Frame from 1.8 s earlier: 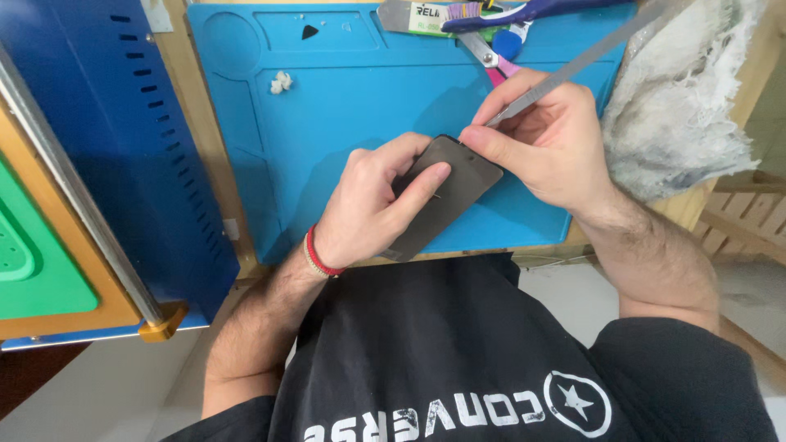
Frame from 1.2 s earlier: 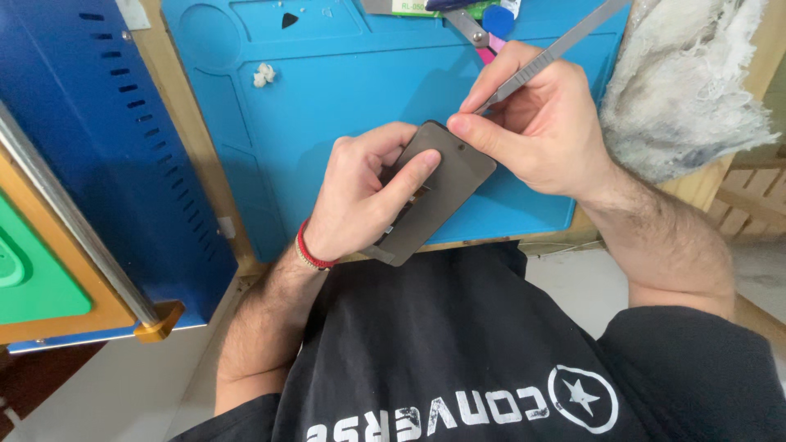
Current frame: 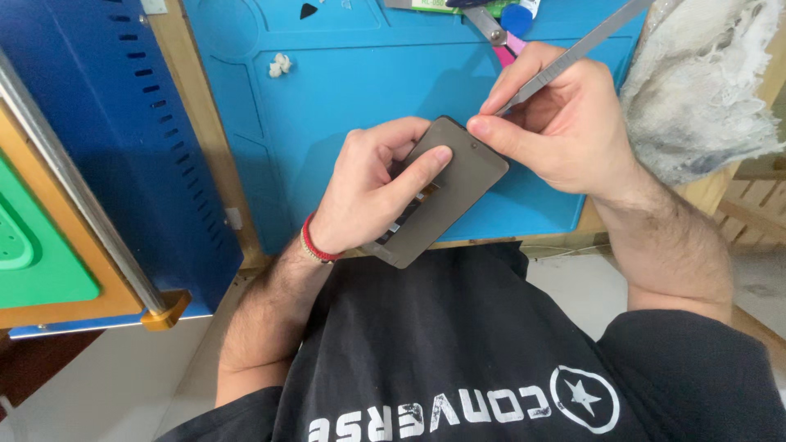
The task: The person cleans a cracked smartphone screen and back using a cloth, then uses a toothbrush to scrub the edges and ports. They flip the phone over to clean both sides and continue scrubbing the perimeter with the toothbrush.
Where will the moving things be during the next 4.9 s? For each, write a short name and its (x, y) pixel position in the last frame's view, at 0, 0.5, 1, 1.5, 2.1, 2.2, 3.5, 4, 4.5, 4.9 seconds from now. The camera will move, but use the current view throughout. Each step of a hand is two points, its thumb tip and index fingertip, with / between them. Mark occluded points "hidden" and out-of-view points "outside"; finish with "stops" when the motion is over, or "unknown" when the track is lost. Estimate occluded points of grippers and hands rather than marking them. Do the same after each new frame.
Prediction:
dark smartphone screen panel: (432, 193) (435, 192) (427, 194) (430, 195) (430, 195) (430, 195) (430, 195) (432, 194) (421, 198) (415, 201)
left hand: (445, 156)/(441, 172) (449, 157)/(446, 171) (446, 159)/(455, 167) (449, 162)/(449, 173) (450, 164)/(447, 176) (450, 165)/(447, 176) (450, 165)/(445, 179) (448, 159)/(449, 171) (447, 151)/(450, 148) (437, 143)/(433, 151)
right hand: (472, 128)/(494, 115) (470, 126)/(485, 117) (472, 130)/(493, 116) (470, 135)/(484, 125) (471, 134)/(489, 121) (471, 133)/(488, 122) (474, 140)/(491, 124) (483, 144)/(504, 130) (462, 142)/(479, 129) (466, 139)/(484, 122)

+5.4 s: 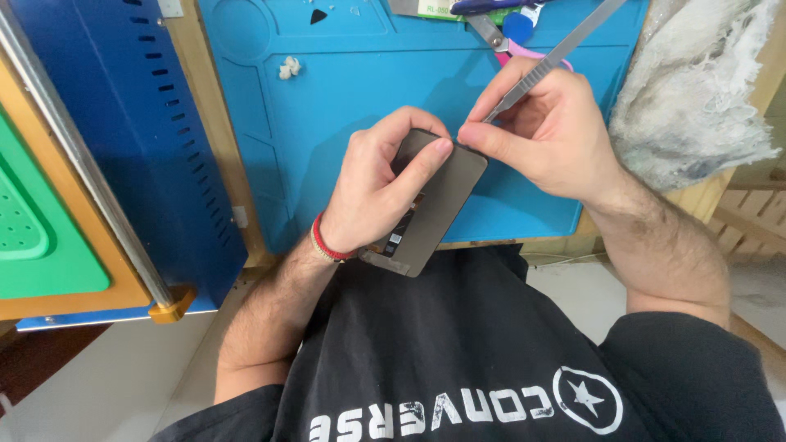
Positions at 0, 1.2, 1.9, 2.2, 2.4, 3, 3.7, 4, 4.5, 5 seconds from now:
dark smartphone screen panel: (420, 203) (421, 148) (423, 132) (421, 134) (422, 134) (423, 134) (421, 134) (420, 136) (422, 144) (422, 146)
metal scalpel: (550, 60) outside outside outside outside outside outside outside stops
left hand: (448, 150)/(448, 155) (439, 66)/(447, 92) (448, 78)/(415, 120) (453, 80)/(411, 121) (452, 82)/(410, 121) (454, 81)/(410, 121) (454, 77)/(409, 117) (455, 80)/(409, 117) (461, 92)/(414, 128) (463, 94)/(408, 126)
right hand: (462, 138)/(478, 124) (465, 69)/(485, 59) (490, 60)/(510, 53) (501, 53)/(514, 45) (505, 52)/(533, 25) (497, 57)/(516, 50) (506, 53)/(530, 41) (497, 61)/(526, 46) (494, 67)/(521, 54) (492, 76)/(515, 63)

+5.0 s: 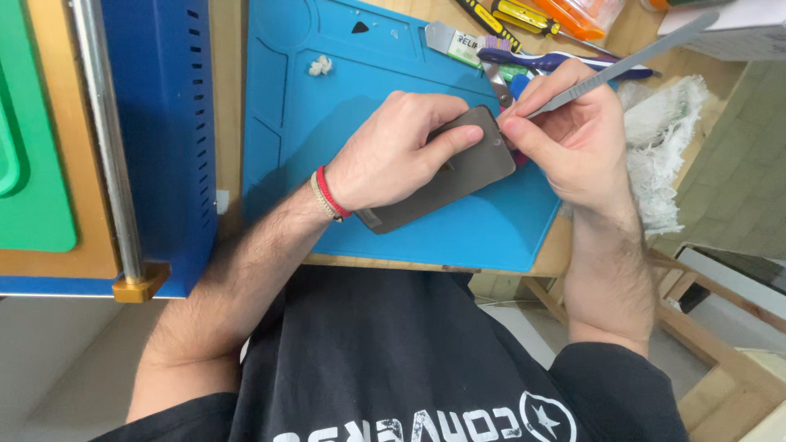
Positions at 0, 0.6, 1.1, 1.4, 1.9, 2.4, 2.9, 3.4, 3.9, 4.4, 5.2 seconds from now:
metal scalpel: (610, 72) (604, 75) (603, 77) (603, 76) (625, 73) (609, 79) (607, 82) (609, 83) (605, 86) stops
right hand: (505, 124)/(527, 118) (501, 123)/(524, 116) (505, 126)/(529, 118) (501, 121)/(523, 116) (524, 107)/(546, 105) (502, 120)/(524, 117) (499, 122)/(521, 118) (509, 131)/(530, 126) (500, 125)/(523, 120) (502, 134)/(527, 128) (512, 139)/(537, 134)

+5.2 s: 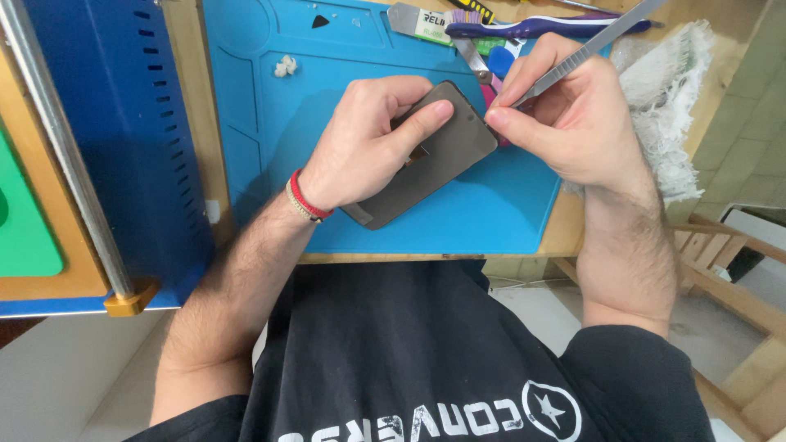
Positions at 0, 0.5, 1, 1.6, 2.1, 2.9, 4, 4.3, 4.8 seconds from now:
dark smartphone screen panel: (418, 156) (412, 145) (414, 151) (414, 155) (411, 184) (398, 196) (409, 168) stops
metal scalpel: (582, 54) (616, 39) (624, 32) (658, 21) (641, 46) (498, 122) (576, 68) (578, 70) (585, 68)
left hand: (451, 109)/(399, 138) (436, 91)/(396, 127) (444, 102)/(395, 130) (447, 108)/(397, 133) (483, 175)/(502, 99) (478, 192)/(429, 177) (443, 127)/(444, 136) (445, 129)/(444, 135) (444, 122)/(438, 137)
right hand: (488, 117)/(513, 109) (523, 91)/(549, 82) (533, 83)/(552, 68) (581, 59)/(592, 47) (541, 52)/(553, 61) (455, 83)/(454, 85) (482, 104)/(492, 102) (471, 112)/(486, 108) (473, 120)/(499, 115)

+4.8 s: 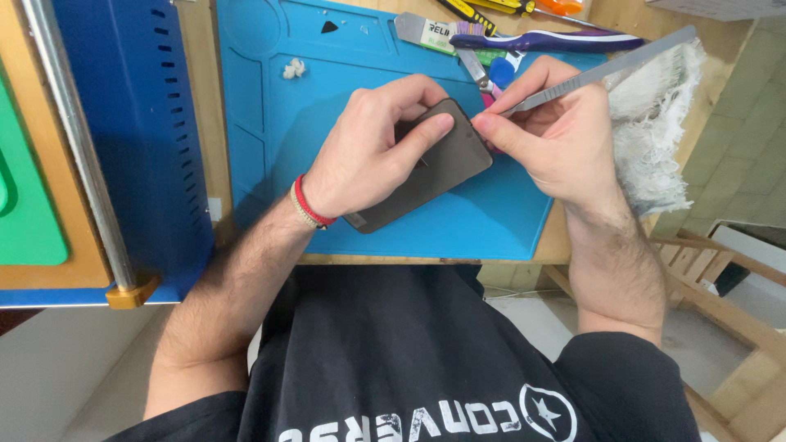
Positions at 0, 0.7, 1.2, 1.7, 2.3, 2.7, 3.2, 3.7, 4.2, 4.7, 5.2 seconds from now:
metal scalpel: (585, 77) (583, 78) (585, 80) (587, 79) (580, 79) (581, 78) (601, 60) (578, 74) (581, 75) (575, 72) (605, 69)
left hand: (450, 125)/(443, 139) (451, 133)/(446, 146) (454, 140)/(454, 153) (453, 129)/(453, 146) (452, 137)/(454, 152) (450, 136)/(452, 152) (449, 127)/(443, 146) (449, 133)/(445, 150) (450, 131)/(447, 145) (450, 134)/(448, 147) (451, 121)/(449, 138)
right hand: (476, 125)/(501, 121) (474, 126)/(492, 122) (478, 140)/(498, 131) (482, 141)/(503, 132) (476, 138)/(496, 129) (476, 135)/(497, 128) (496, 129)/(519, 122) (474, 131)/(495, 124) (480, 141)/(502, 133) (473, 130)/(494, 123) (491, 130)/(514, 121)

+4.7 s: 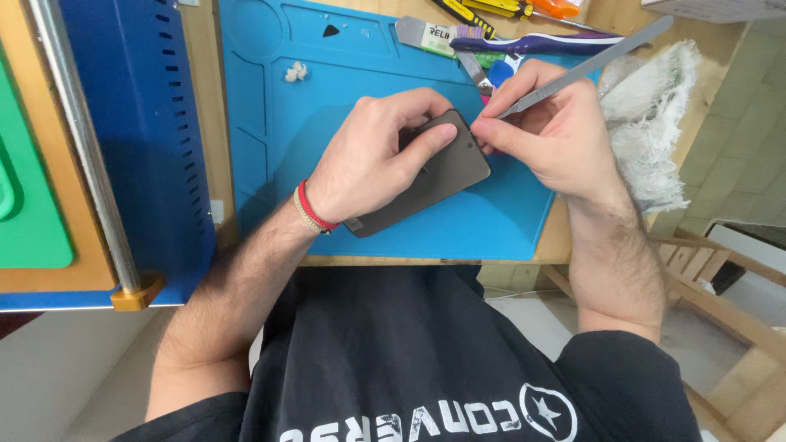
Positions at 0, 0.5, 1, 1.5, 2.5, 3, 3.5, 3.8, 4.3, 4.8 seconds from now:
dark smartphone screen panel: (413, 173) (418, 168) (416, 174) (420, 167) (417, 183) (419, 176) (409, 138) (434, 149) (459, 185) (459, 189)
metal scalpel: (574, 75) (603, 72) (583, 79) (605, 73) (579, 81) (585, 77) (605, 74) (606, 77) (569, 90) (581, 80)
left hand: (451, 136)/(449, 149) (453, 123)/(451, 140) (456, 136)/(457, 147) (455, 125)/(458, 139) (461, 147)/(454, 164) (458, 135)/(458, 149) (412, 75)/(418, 81) (433, 97)/(413, 102) (465, 156)/(466, 139) (465, 145)/(455, 162)
right hand: (474, 132)/(495, 125) (491, 132)/(515, 123) (479, 131)/(500, 124) (494, 136)/(519, 128) (475, 124)/(494, 119) (479, 135)/(503, 130) (497, 147)/(522, 140) (503, 122)/(519, 113) (468, 145)/(479, 135) (476, 125)/(486, 121)

